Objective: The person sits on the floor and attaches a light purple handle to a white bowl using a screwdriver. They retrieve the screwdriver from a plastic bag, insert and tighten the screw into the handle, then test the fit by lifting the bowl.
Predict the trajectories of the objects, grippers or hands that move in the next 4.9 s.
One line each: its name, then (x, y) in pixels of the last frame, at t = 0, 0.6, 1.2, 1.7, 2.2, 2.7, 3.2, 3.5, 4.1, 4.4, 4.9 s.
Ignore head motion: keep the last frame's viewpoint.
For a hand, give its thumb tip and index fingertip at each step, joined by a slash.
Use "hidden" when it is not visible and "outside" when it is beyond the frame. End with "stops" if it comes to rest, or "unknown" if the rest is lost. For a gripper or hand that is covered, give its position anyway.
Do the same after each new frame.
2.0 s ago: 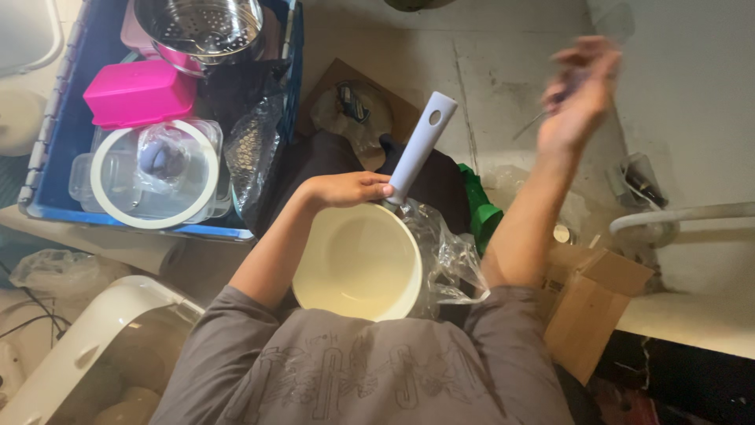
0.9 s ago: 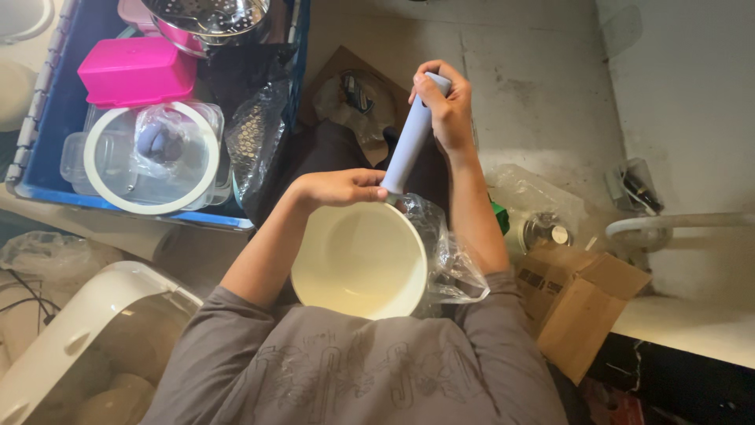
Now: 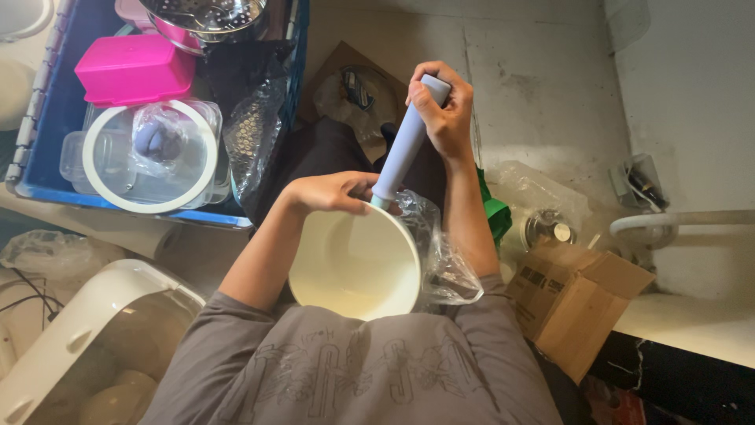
white bowl-shaped pot: (355, 260) (356, 257) (364, 241) (357, 247) (357, 251) (359, 255) (362, 253) (379, 243) (383, 257) (396, 260) (405, 244)
light purple handle: (408, 141) (408, 136) (412, 132) (392, 129) (387, 139) (377, 150) (387, 128) (399, 107) (399, 131) (433, 135) (503, 176)
left hand: (370, 216)/(399, 197) (368, 216)/(379, 208) (365, 194)/(395, 186) (364, 207)/(392, 177) (360, 216)/(392, 186) (358, 221)/(386, 199) (363, 209)/(386, 195) (375, 188)/(385, 178) (379, 201)/(394, 199) (405, 190)/(417, 200) (382, 192)/(372, 172)
right hand: (412, 84)/(412, 86) (410, 81)/(413, 75) (417, 63)/(422, 64) (386, 59)/(393, 58) (376, 70)/(384, 71) (360, 90)/(374, 73) (396, 133)/(384, 75) (393, 96)/(395, 72) (395, 131)/(392, 107) (436, 133)/(429, 112) (531, 150)/(522, 159)

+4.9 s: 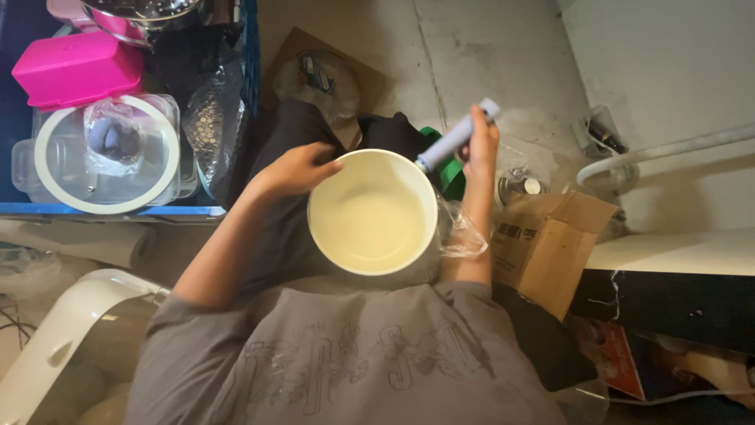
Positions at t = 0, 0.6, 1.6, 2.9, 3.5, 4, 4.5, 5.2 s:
white bowl-shaped pot: (373, 215) (333, 109) (254, 93) (246, 117) (183, 110) (172, 140) (179, 137) (182, 139)
light purple handle: (457, 136) (461, 98) (359, 200) (370, 213) (265, 147) (266, 182) (274, 165) (274, 161)
small screwdriver: hidden (448, 132) hidden hidden (441, 171) (367, 212) (303, 187) (290, 183)
left hand: (342, 165)/(329, 149) (266, 86)/(268, 72) (297, 168)/(301, 184) (316, 180)/(334, 164) (214, 131)/(230, 115) (215, 161)/(228, 149) (221, 154)/(234, 138) (221, 152)/(234, 136)
right hand: (478, 106)/(472, 117) (492, 77)/(477, 92) (385, 219)/(358, 210) (390, 224)/(370, 204) (439, 173)/(454, 140) (402, 212)/(413, 200) (326, 192)/(324, 183) (304, 183)/(296, 175)

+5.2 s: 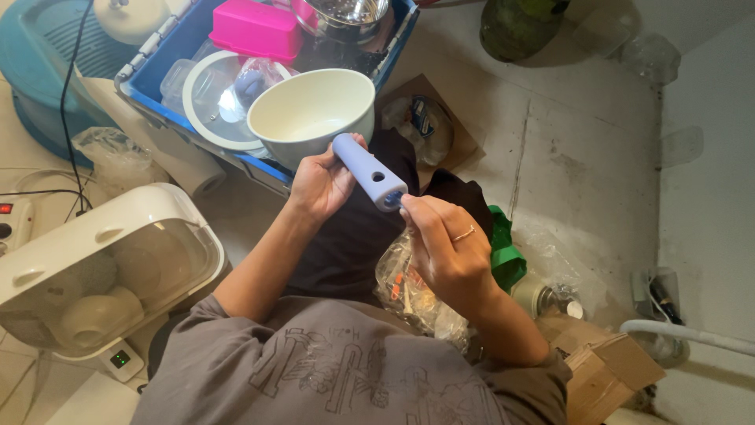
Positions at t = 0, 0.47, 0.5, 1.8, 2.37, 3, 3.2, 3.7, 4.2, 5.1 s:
light purple handle: (369, 171) (370, 171) (370, 171) (372, 172) (371, 171) (370, 170) (371, 170) (370, 169) (380, 171) (387, 180)
small screwdriver: (399, 201) (397, 202) (397, 202) (395, 202) (394, 201) (394, 201) (395, 201) (410, 200) (424, 199) (428, 207)
right hand: (407, 206)/(410, 197) (416, 207)/(408, 197) (416, 206)/(408, 197) (414, 206)/(405, 192) (410, 209)/(405, 193) (408, 209)/(402, 193) (409, 210)/(404, 193) (401, 215)/(396, 195) (414, 200)/(425, 190) (423, 213)/(438, 209)

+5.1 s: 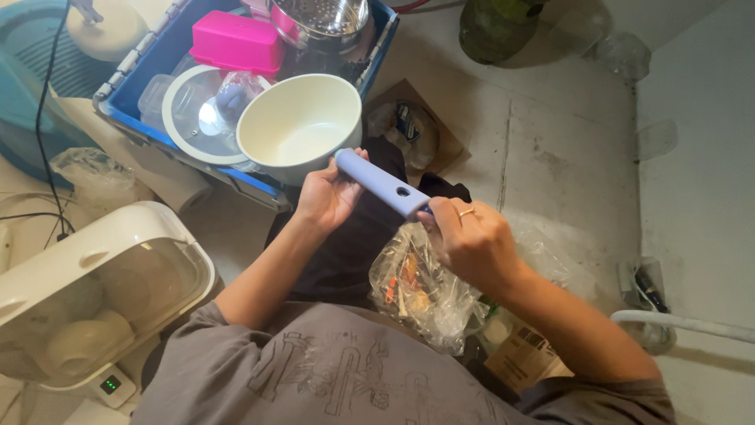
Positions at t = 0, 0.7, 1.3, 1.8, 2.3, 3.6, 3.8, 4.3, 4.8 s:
light purple handle: (382, 184) (385, 197) (392, 188) (391, 190) (388, 192) (396, 188) stops
small screwdriver: (427, 210) hidden hidden hidden hidden hidden hidden hidden (448, 215)
right hand: (422, 216)/(436, 211) (435, 223)/(448, 226) (441, 228)/(440, 219) (436, 233)/(442, 232) (440, 228)/(447, 217) (456, 219)/(458, 211) (445, 228)/(452, 224) (449, 225)/(450, 222) (443, 223)/(447, 215)

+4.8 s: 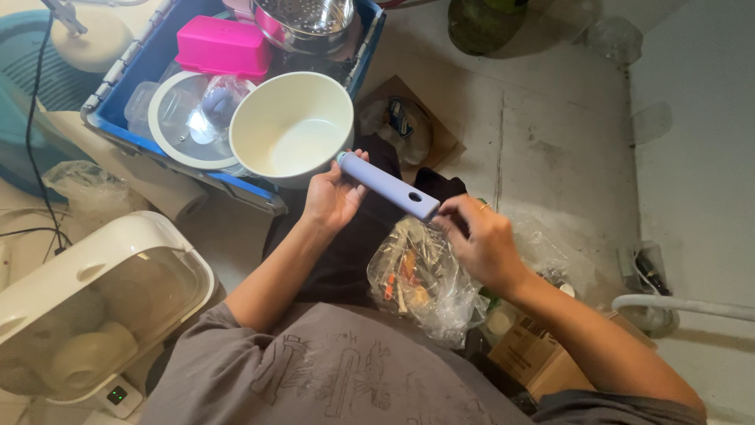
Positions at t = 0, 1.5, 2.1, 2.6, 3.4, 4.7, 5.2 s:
light purple handle: (388, 185) (388, 190) (387, 188) (390, 188) (391, 190) (448, 220) (445, 179)
left hand: (336, 160)/(349, 151) (335, 160)/(351, 152) (335, 159)/(349, 152) (339, 160)/(351, 153) (338, 162)/(351, 153) (448, 249)/(467, 231) (389, 148)/(407, 138)
right hand: (434, 222)/(438, 214) (437, 228)/(436, 229) (436, 220)/(440, 212) (436, 217)/(433, 227) (444, 233)/(443, 225) (464, 183)/(440, 185) (496, 216)/(498, 199)

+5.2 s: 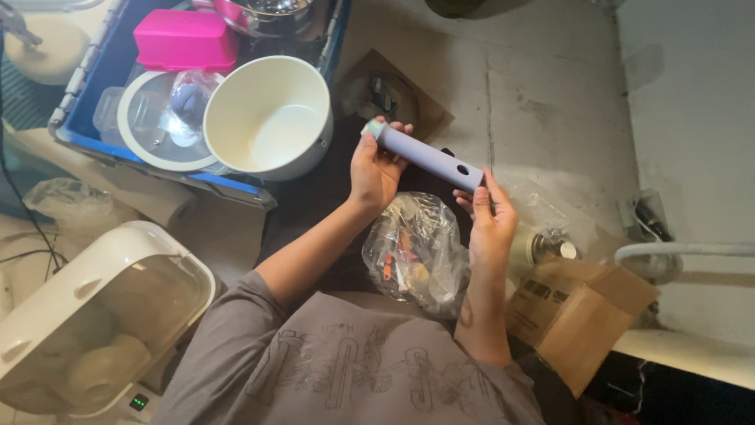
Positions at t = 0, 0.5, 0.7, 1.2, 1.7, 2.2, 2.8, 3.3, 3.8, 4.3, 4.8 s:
light purple handle: (426, 156) (415, 176) (412, 176) (385, 188) (387, 192) (400, 187) (400, 197) (398, 201) (398, 200) stops
small screwdriver: hidden (460, 197) (460, 193) (477, 238) (473, 234) (468, 230) (516, 271) (441, 256) (436, 247) (435, 244) (486, 275)
left hand: (364, 131)/(382, 119) (382, 154)/(389, 149) (383, 164)/(394, 160) (386, 162)/(392, 160) (381, 162)/(390, 163) (387, 178)/(394, 175) (389, 167)/(397, 169) (386, 165)/(394, 168) stops
right hand: (481, 188)/(482, 170) (455, 196)/(465, 185) (468, 196)/(474, 191) (493, 222)/(480, 224) (433, 226)/(425, 226) (510, 207)/(499, 206) (573, 315)/(580, 314) (452, 278)/(461, 278) (446, 254)/(451, 257) (442, 253)/(445, 254) (533, 323)/(544, 314)

